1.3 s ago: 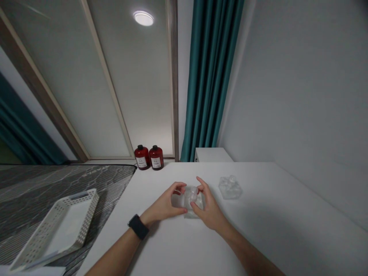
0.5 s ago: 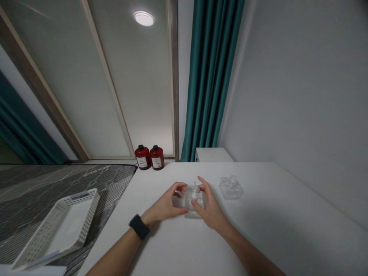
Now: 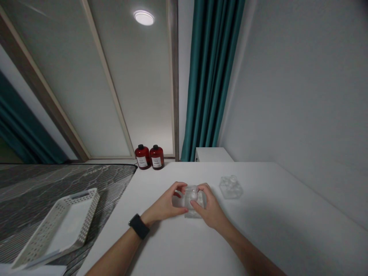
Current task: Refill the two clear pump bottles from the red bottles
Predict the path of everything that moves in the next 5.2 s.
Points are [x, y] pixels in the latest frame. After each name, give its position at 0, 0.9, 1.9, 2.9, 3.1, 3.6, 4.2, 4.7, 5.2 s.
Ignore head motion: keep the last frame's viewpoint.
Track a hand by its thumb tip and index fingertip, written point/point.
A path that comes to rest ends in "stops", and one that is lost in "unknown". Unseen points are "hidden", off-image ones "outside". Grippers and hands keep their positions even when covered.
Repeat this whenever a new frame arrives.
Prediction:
clear pump head with tube: [194, 194] [196, 192] [202, 187] [208, 184] stops
right hand: [194, 201]/[194, 194] [197, 196]/[194, 183] [200, 193]/[201, 179] [205, 191]/[212, 175] [206, 189]/[214, 174] [206, 189]/[212, 174] [206, 188]/[211, 175] [207, 187]/[213, 172] [207, 186]/[214, 172]

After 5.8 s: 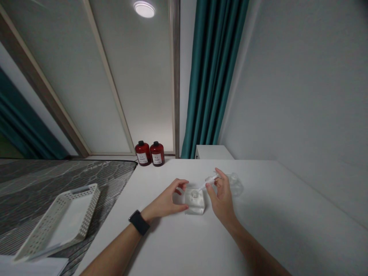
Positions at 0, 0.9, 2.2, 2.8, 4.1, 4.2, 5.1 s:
left hand: [187, 207]/[190, 184] [187, 207]/[190, 184] [186, 206]/[191, 184] [187, 205]/[191, 184] [185, 201]/[188, 184] [185, 201]/[188, 185] [142, 157]/[137, 149]
right hand: [208, 183]/[215, 169] [210, 180]/[216, 168] [207, 187]/[205, 174] [210, 184]/[207, 173] [194, 204]/[194, 177] [194, 203]/[194, 177] [197, 195]/[196, 179]

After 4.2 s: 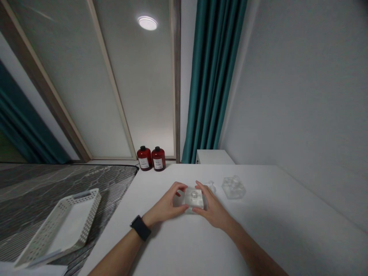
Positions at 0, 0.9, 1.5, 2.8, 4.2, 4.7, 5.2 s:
red bottle with white label: [145, 159] [145, 159] [144, 160] [169, 189] [176, 198] stops
black bottle cap: [143, 148] [143, 148] [142, 149] [173, 186] [185, 197] stops
left hand: [187, 206]/[189, 190] [144, 162]/[140, 154] [148, 156]/[142, 149] [173, 198]/[167, 177] [182, 209]/[181, 186] stops
right hand: [196, 209]/[195, 182] [198, 200]/[197, 185] [198, 200]/[197, 186] [196, 201]/[192, 188] [183, 199]/[182, 196] [189, 201]/[180, 196] [189, 206]/[181, 201]

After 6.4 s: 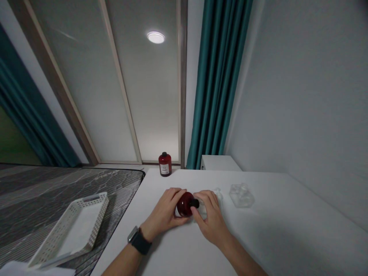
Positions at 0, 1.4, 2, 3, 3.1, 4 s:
black bottle cap: [195, 203] [196, 202] [199, 204] [230, 213] stops
right hand: [196, 206]/[193, 198] [195, 206]/[191, 200] [200, 208]/[196, 204] [233, 218]/[230, 215] [234, 218]/[229, 209] [239, 217]/[231, 201]

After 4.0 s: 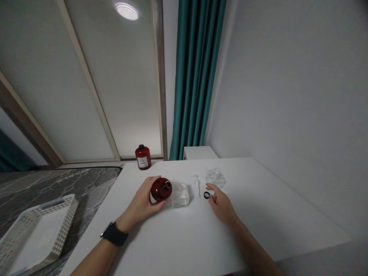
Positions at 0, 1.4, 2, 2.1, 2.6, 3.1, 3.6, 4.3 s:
red bottle with white label: [160, 190] [152, 190] [154, 192] [154, 192] [156, 195] [155, 192] [157, 195] [159, 194]
left hand: [163, 199]/[162, 178] [159, 192]/[152, 173] [161, 193]/[153, 175] [161, 194]/[154, 176] [164, 198]/[155, 178] [160, 201]/[156, 177] [164, 206]/[162, 180] [165, 205]/[164, 182]
right hand: [213, 198]/[206, 185] [177, 201]/[178, 178] [178, 207]/[179, 180] [177, 206]/[178, 181] [173, 205]/[180, 181] [176, 201]/[181, 179] [177, 202]/[181, 173] [177, 202]/[179, 174]

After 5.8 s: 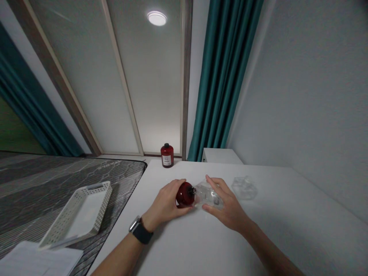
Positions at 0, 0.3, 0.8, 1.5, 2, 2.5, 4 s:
clear square bottle: [209, 195] [208, 193] [207, 190] [206, 187] stops
left hand: [190, 207]/[188, 182] [189, 206]/[187, 181] [189, 204]/[186, 180] [189, 202]/[184, 178] stops
right hand: [203, 204]/[205, 176] [203, 201]/[203, 174] [202, 199]/[200, 171] [200, 196]/[197, 169] [200, 195]/[196, 167] [198, 194]/[194, 166] [197, 194]/[192, 165]

